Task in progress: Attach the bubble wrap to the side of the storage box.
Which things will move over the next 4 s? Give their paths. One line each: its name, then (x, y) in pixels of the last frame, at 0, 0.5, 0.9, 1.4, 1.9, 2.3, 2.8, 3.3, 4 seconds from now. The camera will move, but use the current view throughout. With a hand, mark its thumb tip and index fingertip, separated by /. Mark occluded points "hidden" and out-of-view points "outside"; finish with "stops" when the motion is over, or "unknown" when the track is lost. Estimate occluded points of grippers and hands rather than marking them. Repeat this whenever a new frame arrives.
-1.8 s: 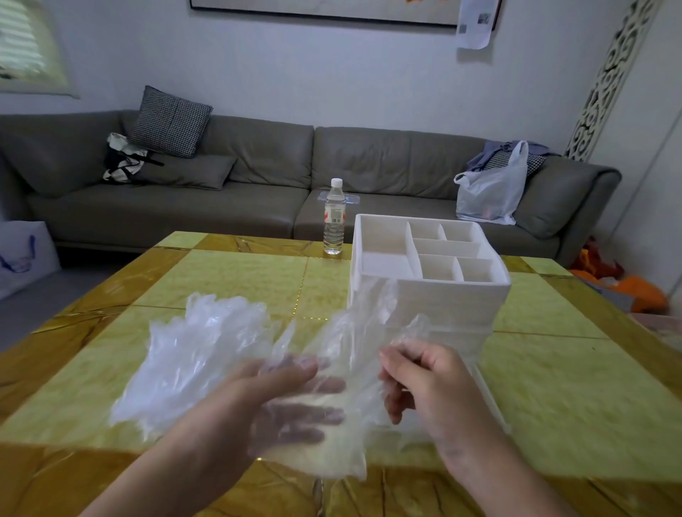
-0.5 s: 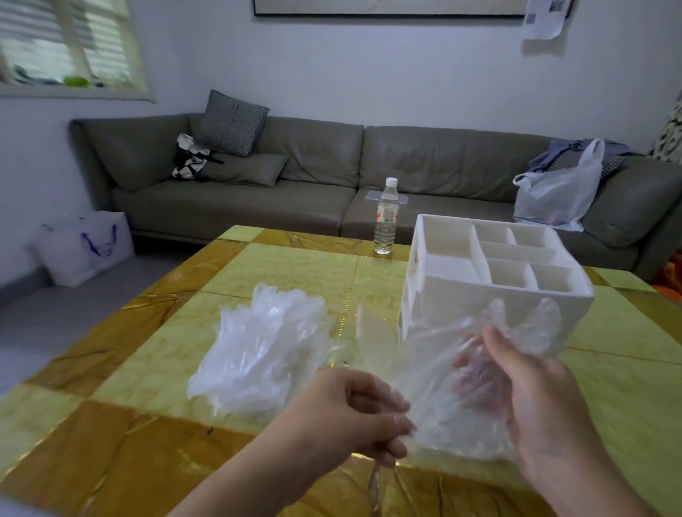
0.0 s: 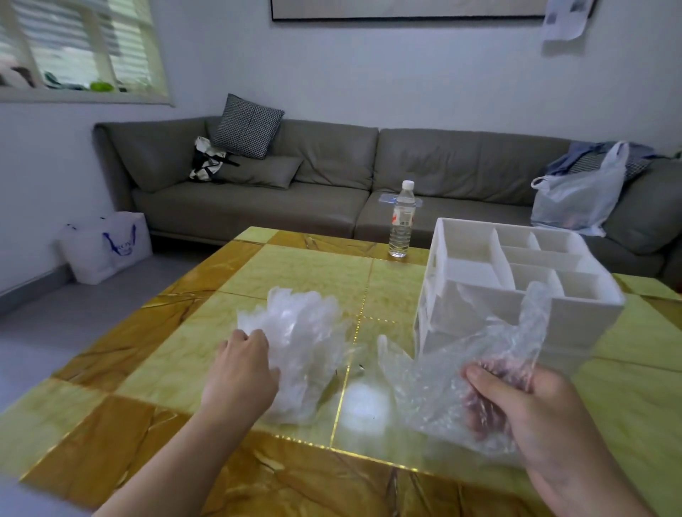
small bunch of clear plastic gloves: (293, 346) (298, 326) (308, 342) (296, 340) (297, 339) (298, 323) (294, 339) (300, 341) (268, 290)
left hand: (274, 363)/(265, 349) (266, 312)/(264, 320) (284, 344)/(286, 331) (280, 361)/(288, 366) (268, 357)/(280, 365) (264, 299)/(271, 279) (317, 379)/(319, 376) (289, 333)/(300, 337) (217, 271)/(238, 271)

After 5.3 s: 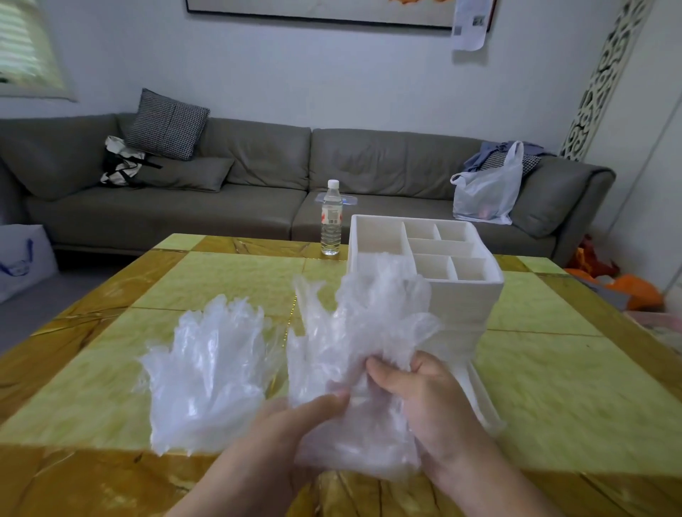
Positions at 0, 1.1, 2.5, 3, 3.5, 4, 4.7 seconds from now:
clear plastic glove: (368, 373) (350, 344) hidden hidden hidden hidden hidden
small bunch of clear plastic gloves: (357, 368) (339, 343) (421, 397) (432, 401) (415, 394) (405, 392) (402, 381)
left hand: (364, 405)/(367, 393) (328, 377)/(320, 384) (416, 400)/(418, 366) (436, 401)/(420, 362) (425, 411)/(419, 374) (397, 403)/(392, 367) (434, 425)/(431, 410)
right hand: (371, 365)/(355, 367) (364, 385)/(360, 383) (454, 384)/(441, 375) (463, 358)/(473, 366) (428, 392)/(422, 386) (396, 403)/(397, 351) (403, 406)/(409, 360)

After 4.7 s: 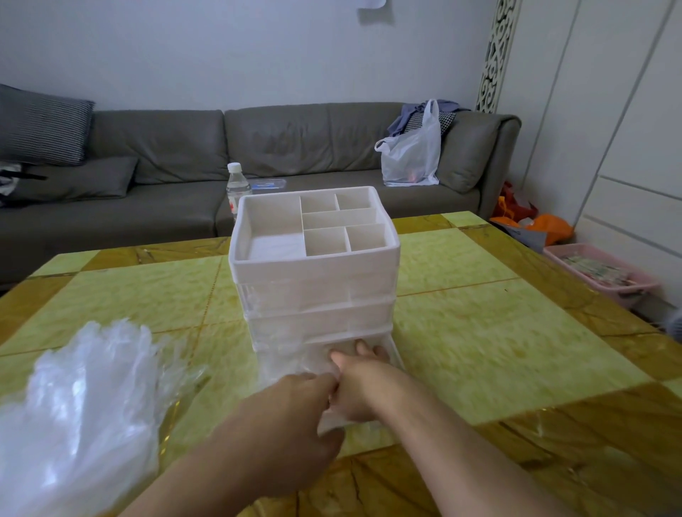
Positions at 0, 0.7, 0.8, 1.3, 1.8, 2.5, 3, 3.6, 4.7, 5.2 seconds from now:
small bunch of clear plastic gloves: (314, 373) (332, 383) (330, 382) (329, 378) (329, 380) (327, 382) (324, 379) (327, 379) (276, 397) (276, 397)
left hand: (339, 419)/(339, 401) (315, 387)/(332, 379) (326, 394)/(351, 372) (324, 384)/(326, 357) (320, 390)/(319, 337) (299, 388)/(295, 367) (306, 390)/(292, 347) (301, 392)/(298, 362) (132, 462)/(109, 428) (88, 499)/(100, 453)
right hand: (323, 399)/(330, 345) (345, 390)/(336, 346) (345, 389)/(341, 344) (335, 390)/(338, 348) (336, 396)/(321, 350) (352, 397)/(326, 354) (348, 394)/(330, 352) (349, 391)/(333, 349) (327, 357)/(310, 364) (298, 378)/(273, 394)

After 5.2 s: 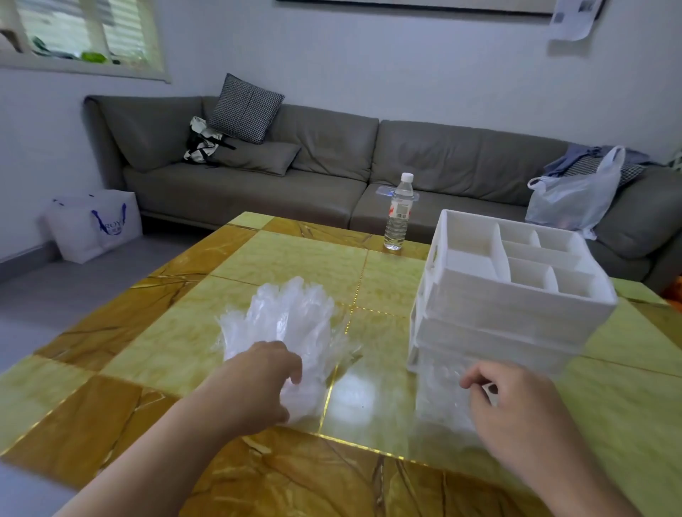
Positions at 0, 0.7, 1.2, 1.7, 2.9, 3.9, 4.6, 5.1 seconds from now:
thick bunch of clear plastic gloves: (279, 339) (332, 335) (429, 367) (417, 384) (427, 367) (430, 392) (397, 379) (398, 377)
left hand: (291, 409)/(301, 379) (357, 389)/(375, 386) (434, 399)/(397, 376) (408, 404)/(402, 388) (406, 383)/(398, 373) (418, 426)/(411, 420) (383, 364)/(380, 360) (295, 301)/(303, 296)
right hand: (479, 391)/(460, 395) (391, 364)/(374, 390) (446, 365)/(439, 360) (450, 357)/(448, 370) (436, 395)/(440, 385) (444, 371)/(439, 368) (422, 387)/(415, 378) (426, 395)/(424, 397)

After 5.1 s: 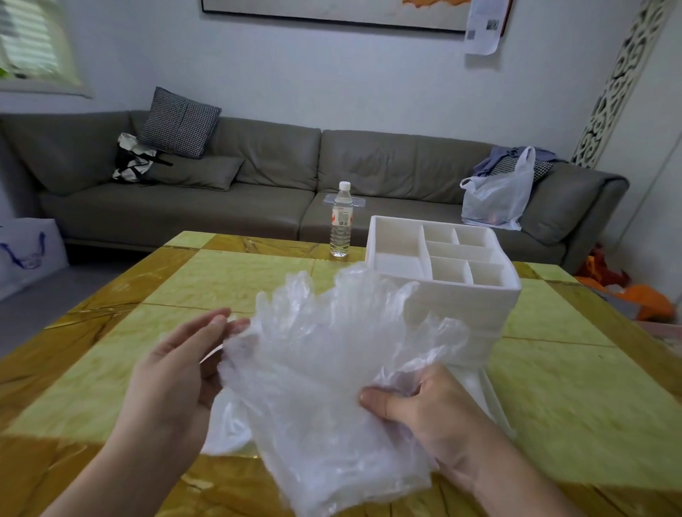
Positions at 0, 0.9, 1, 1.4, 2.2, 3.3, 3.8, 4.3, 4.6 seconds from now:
thick bunch of clear plastic gloves: (336, 384) (340, 367) (311, 347) (318, 350) (394, 376) (425, 394) (434, 401) (429, 393) (423, 395)
left hand: (221, 322)/(231, 316) (354, 415)/(344, 391) (331, 386)/(324, 381) unknown
right hand: (359, 398)/(358, 400) (383, 347)/(374, 369) (363, 368)/(353, 387) (378, 378)/(370, 389) (440, 365)/(428, 344) (475, 380)/(459, 384) (491, 376)/(486, 380) (454, 409)/(444, 413) (430, 404)/(417, 364)

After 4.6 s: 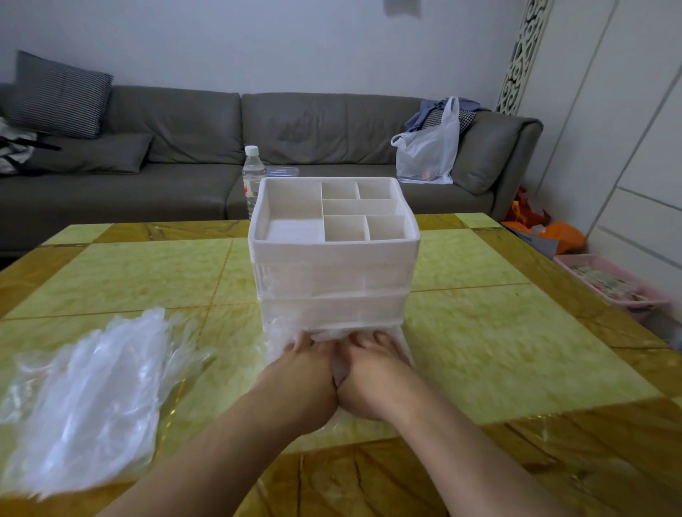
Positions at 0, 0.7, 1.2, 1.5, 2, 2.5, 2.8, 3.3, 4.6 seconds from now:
left hand: (327, 372)/(338, 335) (322, 370)/(327, 348) (295, 386)/(296, 358) (298, 387)/(299, 349) (303, 381)/(312, 334) (312, 365)/(343, 356) (341, 382)/(364, 366) (322, 383)/(332, 336) (280, 381)/(294, 397)
right hand: (342, 377)/(332, 335) (344, 390)/(341, 330) (318, 384)/(314, 335) (338, 391)/(317, 329) (329, 384)/(312, 331) (344, 386)/(320, 336) (368, 375)/(355, 361) (363, 379)/(363, 316) (347, 365)/(365, 351)

